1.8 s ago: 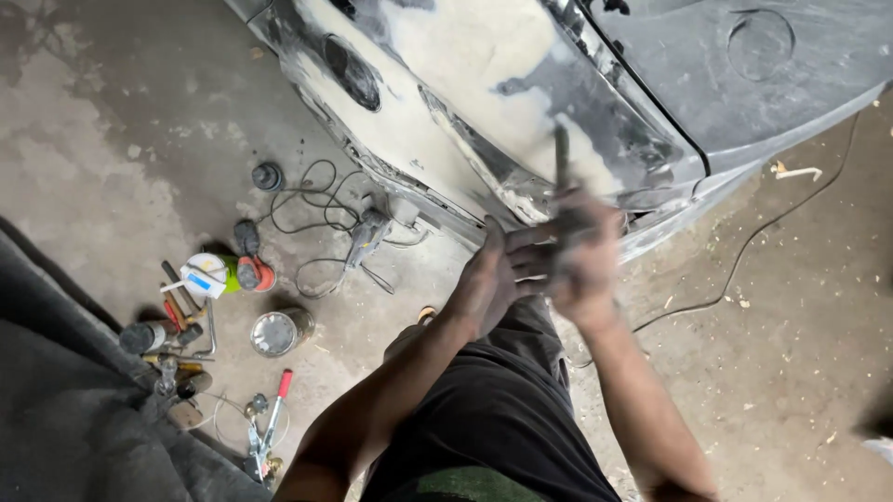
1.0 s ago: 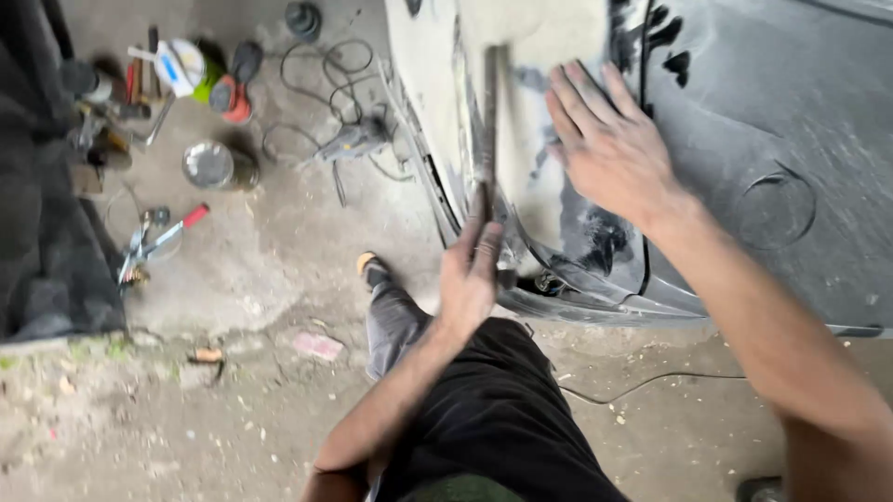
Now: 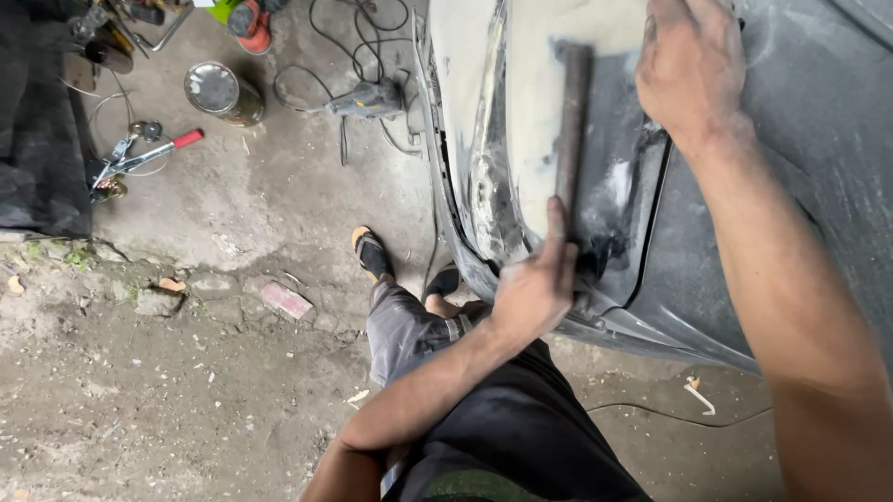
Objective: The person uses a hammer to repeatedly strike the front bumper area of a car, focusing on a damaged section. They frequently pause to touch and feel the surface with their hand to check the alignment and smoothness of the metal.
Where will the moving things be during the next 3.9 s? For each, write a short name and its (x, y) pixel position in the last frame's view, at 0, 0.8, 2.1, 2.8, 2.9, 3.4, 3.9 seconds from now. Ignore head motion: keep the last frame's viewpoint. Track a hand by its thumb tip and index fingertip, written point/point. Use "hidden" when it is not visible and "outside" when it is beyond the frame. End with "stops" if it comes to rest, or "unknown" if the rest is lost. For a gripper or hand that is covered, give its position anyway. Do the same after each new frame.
hammer with a long dark handle: (569, 165) (550, 156) (554, 157) (547, 154) (581, 168) (435, 154) (312, 241)
left hand: (570, 254)/(538, 202) (575, 257)/(553, 207) (569, 252)/(545, 204) (572, 253)/(546, 202) (570, 254)/(547, 205) (464, 210)/(434, 172) (360, 268)/(354, 243)
right hand: (666, 38)/(657, 19) (661, 37)/(650, 4) (664, 39)/outside (671, 32)/outside (673, 30)/outside (573, 56)/outside (513, 235)/(525, 169)

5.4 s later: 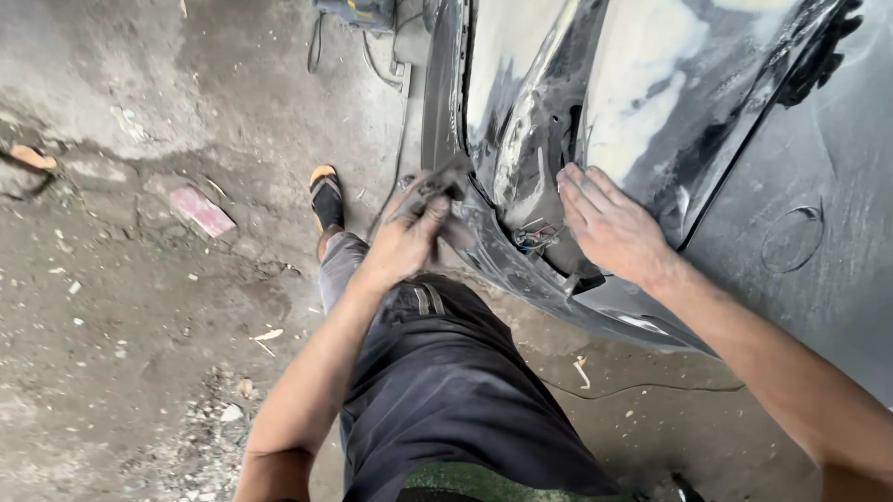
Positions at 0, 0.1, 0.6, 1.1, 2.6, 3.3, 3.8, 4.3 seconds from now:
hammer with a long dark handle: (419, 202) (420, 222) (395, 231) (482, 222) (513, 220) (514, 219) (526, 226) (518, 218)
left hand: (453, 207)/(453, 176) (448, 221)/(450, 203) (419, 223)/(412, 212) (486, 217)/(478, 189) (518, 216)/(526, 226) (522, 218)/(526, 228) (531, 224)/(529, 233) (529, 215)/(525, 223)
right hand: (585, 214)/(571, 185) (570, 207)/(556, 177) (551, 152)/(542, 129) (585, 204)/(554, 187) (610, 151)/(591, 121) (611, 154)/(599, 119) stops

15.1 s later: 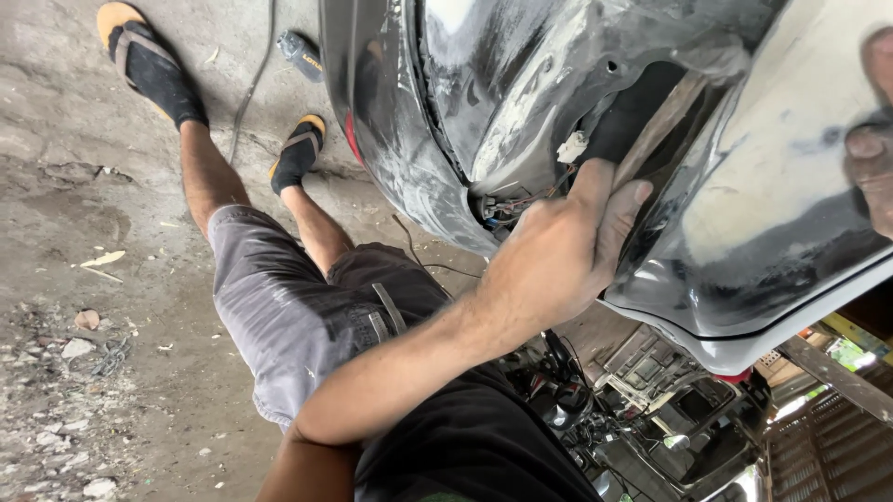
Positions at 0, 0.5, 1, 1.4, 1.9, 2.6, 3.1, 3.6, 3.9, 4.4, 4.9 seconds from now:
hammer with a long dark handle: (625, 170) (629, 172) (616, 173) (591, 173) (589, 176) (565, 159) (560, 177) (555, 169) stops
left hand: (637, 204)/(607, 203) (643, 201)/(610, 196) (623, 195)/(598, 199) (611, 194)/(581, 199) (600, 198)/(577, 204) (579, 182)/(556, 183) (568, 196)/(549, 203) (569, 194)/(547, 202) (572, 201)/(548, 203) (575, 196)/(550, 202) (571, 188)/(548, 198)

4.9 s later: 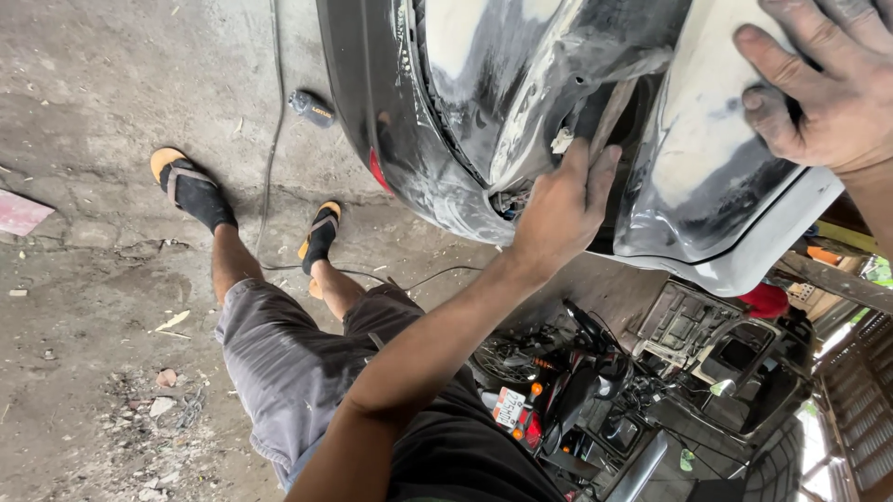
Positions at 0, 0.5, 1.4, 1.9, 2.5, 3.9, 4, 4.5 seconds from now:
hammer with a long dark handle: (599, 144) (598, 169) (601, 205) (367, 293) (196, 412) hidden hidden hidden
left hand: (613, 161)/(591, 173) (609, 190)/(588, 194) (613, 220)/(589, 218) (404, 259)/(383, 249) (228, 338)/(201, 341) unknown
right hand: (751, 93)/(746, 38) (766, 87)/(761, 28) (791, 70)/(789, 11) (691, 154)/(832, 66) (780, 56)/outside (806, 201)/(833, 214) (802, 225)/(827, 248) outside

